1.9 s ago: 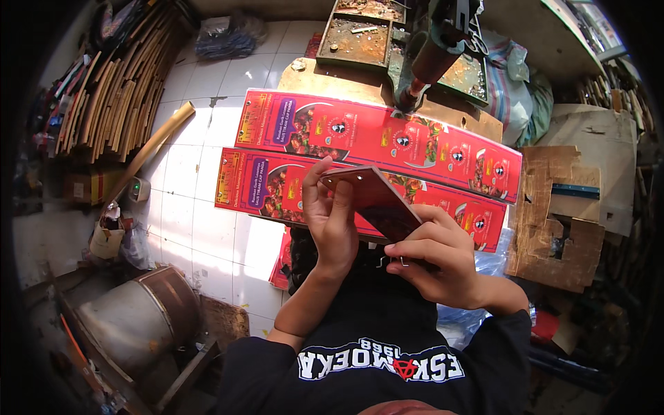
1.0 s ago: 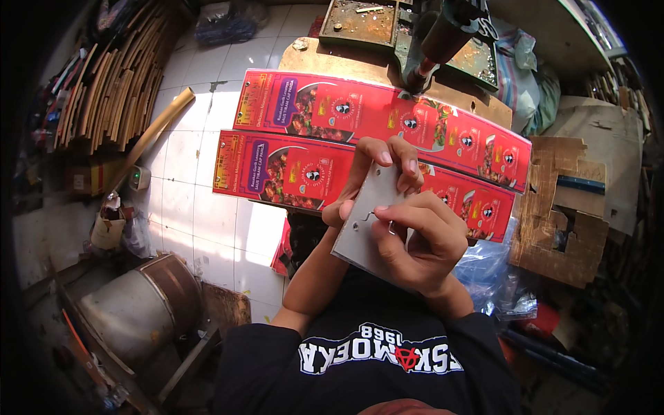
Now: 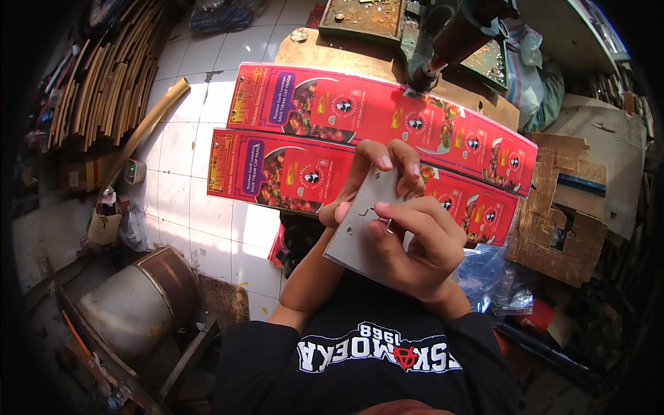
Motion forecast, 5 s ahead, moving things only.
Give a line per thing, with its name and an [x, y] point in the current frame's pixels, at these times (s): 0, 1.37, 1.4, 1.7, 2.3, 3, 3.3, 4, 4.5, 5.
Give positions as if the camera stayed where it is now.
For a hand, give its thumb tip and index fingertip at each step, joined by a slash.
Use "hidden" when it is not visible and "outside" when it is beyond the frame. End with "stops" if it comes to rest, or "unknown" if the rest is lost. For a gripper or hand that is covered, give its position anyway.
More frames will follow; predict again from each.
red printed hanger strip: [368, 237] [423, 220] [421, 217] [404, 202] [400, 140] [404, 119] stops
small bent metal wire hook: [378, 216] [538, 222] [539, 229] [482, 301] [500, 240] [541, 219] [540, 216] [518, 205] [508, 204] [496, 204]
left hand: [327, 222]/[382, 165] [344, 181]/[328, 168] [336, 177]/[323, 167] [233, 159]/[244, 136] [199, 134]/[208, 125] [224, 109]/[213, 96] [234, 105]/[225, 96] [214, 159]/[201, 148] [142, 388]/[215, 370] outside
right hand: [373, 221]/[380, 204] [528, 237]/[532, 213] [531, 244]/[534, 218] [478, 321]/[468, 292] [491, 246]/[493, 230] [545, 222]/[543, 214] [541, 218]/[538, 214] [517, 206]/[515, 208] [516, 205]/[515, 208] [502, 199]/[499, 208]

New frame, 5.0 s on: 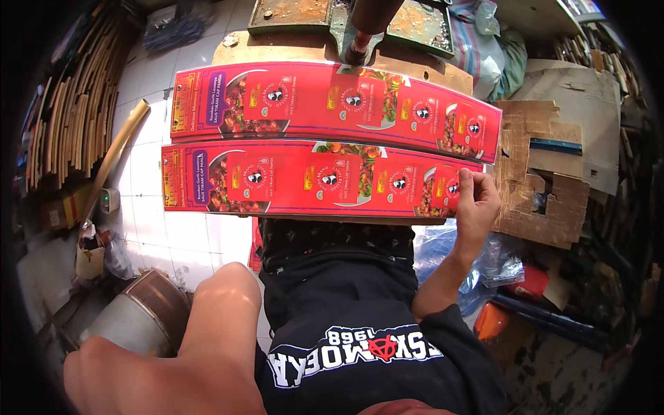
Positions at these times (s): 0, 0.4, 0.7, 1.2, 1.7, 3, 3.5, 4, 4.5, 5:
red printed hanger strip: [326, 179] [326, 179] [326, 179] [326, 179] [326, 179] [325, 184] [355, 208] [379, 212] [383, 233] [385, 230]
small bent metal wire hook: [459, 176] [446, 177] [460, 177] [478, 175] [480, 190] hidden hidden [491, 188] [416, 184] [370, 171]
right hand: [465, 169]/[463, 180] [451, 169]/[441, 163] [465, 169]/[447, 159] [481, 171]/[467, 161] [485, 188]/[481, 185] [492, 189]/[485, 186] [509, 203]/[502, 202] [495, 186]/[479, 179] [419, 181]/[412, 172] [365, 169]/[367, 156]

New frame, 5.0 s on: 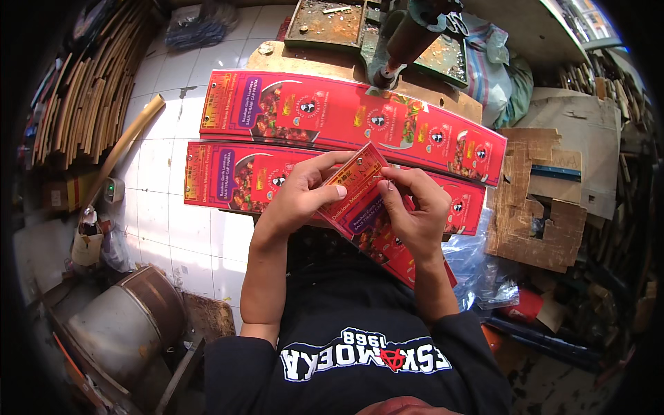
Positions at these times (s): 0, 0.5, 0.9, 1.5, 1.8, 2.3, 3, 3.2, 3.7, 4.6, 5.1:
small bent metal wire hook: [389, 185] [402, 165] [400, 166] [385, 170] [382, 171] [383, 170] [375, 167] [382, 171] [388, 172] [408, 184] [426, 183]
left hand: [344, 189]/[358, 155] [350, 192]/[356, 157] [357, 196]/[364, 155] [359, 198]/[366, 152] [358, 198]/[365, 154] [357, 197]/[365, 151] [354, 198]/[362, 151] [354, 197]/[364, 153] [353, 196]/[366, 163] [168, 194]/[160, 188] [354, 203]/[355, 169]
right hand: [385, 182]/[387, 171] [394, 169]/[401, 156] [390, 172]/[398, 158] [387, 175]/[389, 159] [386, 176]/[388, 160] [387, 175]/[387, 158] [384, 179]/[381, 159] [386, 173]/[385, 158] [393, 173]/[392, 160] [402, 196]/[402, 181] [411, 188]/[419, 173]

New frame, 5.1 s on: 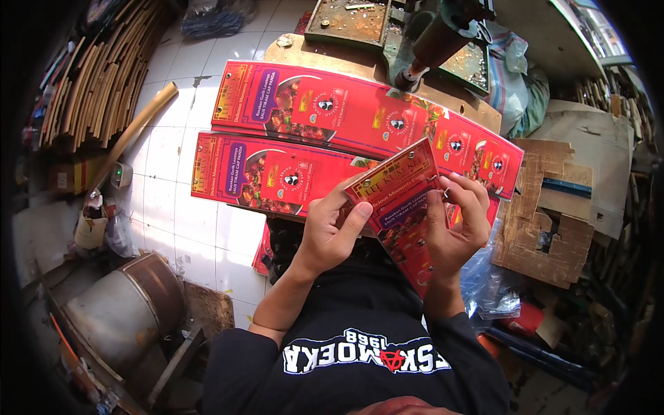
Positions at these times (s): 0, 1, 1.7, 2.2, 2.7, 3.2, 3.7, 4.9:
red printed hanger strip: [423, 249] [414, 239] [416, 254] [413, 250] [412, 243] [410, 239] [404, 242] [416, 245]
small bent metal wire hook: [444, 193] [380, 207] [427, 198] [430, 191] [426, 191] [422, 190] [417, 189] [428, 188]
left hand: [369, 208]/[372, 173] [369, 219]/[367, 174] [352, 201]/[355, 181] [230, 172]/[214, 156] [284, 159]/[282, 150] [246, 306]/[294, 311] [316, 352]/[378, 358] [322, 204]/[295, 156]
right hand: [429, 197]/[438, 182] [388, 210]/[390, 192] [420, 200]/[425, 185] [419, 200]/[421, 182] [417, 199]/[420, 182] [411, 196]/[413, 181] [408, 198]/[410, 181] [418, 199]/[421, 182]

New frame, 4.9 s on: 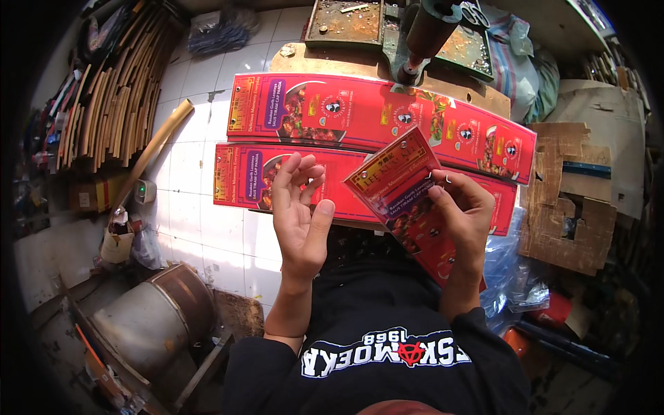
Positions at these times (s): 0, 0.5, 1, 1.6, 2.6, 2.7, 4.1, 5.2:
red printed hanger strip: [434, 237] [424, 227] [378, 118] [379, 120] [390, 124] [389, 123] [393, 118] [393, 118]
small bent metal wire hook: [441, 178] [426, 247] [448, 201] hidden [548, 174] [547, 174] hidden hidden
left hand: [336, 201]/[306, 159] [333, 213]/[354, 207] [220, 149]/[236, 135] [258, 133]/[239, 132] [257, 144]/[225, 110] [257, 144]/[226, 110] [215, 176]/[207, 171] [194, 209]/[198, 172]
right hand: [432, 190]/[433, 174] [404, 253]/[416, 241] [439, 205]/[455, 191] [451, 126]/[457, 117] [541, 172]/[540, 169] [540, 171]/[539, 168] [513, 208]/[512, 207] [517, 220]/[515, 221]

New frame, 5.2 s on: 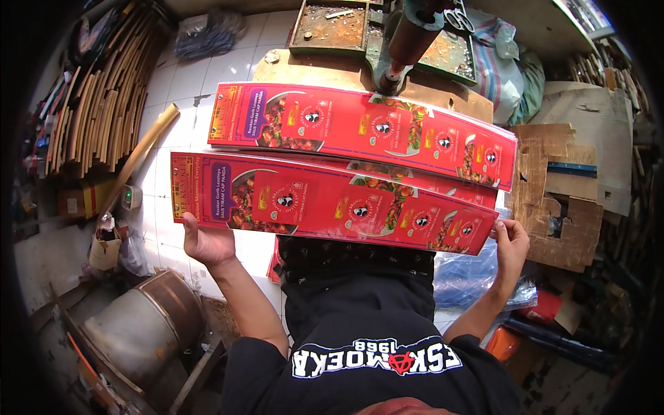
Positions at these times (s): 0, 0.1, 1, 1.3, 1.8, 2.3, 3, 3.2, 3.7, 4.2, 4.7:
red printed hanger strip: [348, 206] [348, 205] [402, 224] [399, 226] [398, 228] [399, 231] [400, 230] [402, 231] [401, 228] [403, 239] [399, 248]
small bent metal wire hook: hidden hidden [386, 156] [377, 150] [374, 154] [373, 156] [394, 169] [397, 175] [384, 182] [414, 184] [405, 195]
left hand: [180, 217]/[183, 180] [187, 204]/[191, 174] [348, 177]/[361, 144] [357, 192]/[360, 145] [356, 198]/[365, 165] [359, 196]/[361, 156] [360, 195]/[359, 146] [361, 194]/[356, 142] [349, 183]/[329, 148] [287, 194]/[354, 161] [351, 180]/[356, 155]
right hand: [500, 221]/[498, 223] [503, 220]/[502, 220] [391, 165]/[392, 146] [386, 161]/[386, 141] [382, 161]/[381, 141] [383, 163]/[377, 143] [393, 169]/[393, 152] [392, 180]/[393, 164] [380, 188]/[381, 168] [398, 195]/[400, 173] [393, 209]/[392, 185]

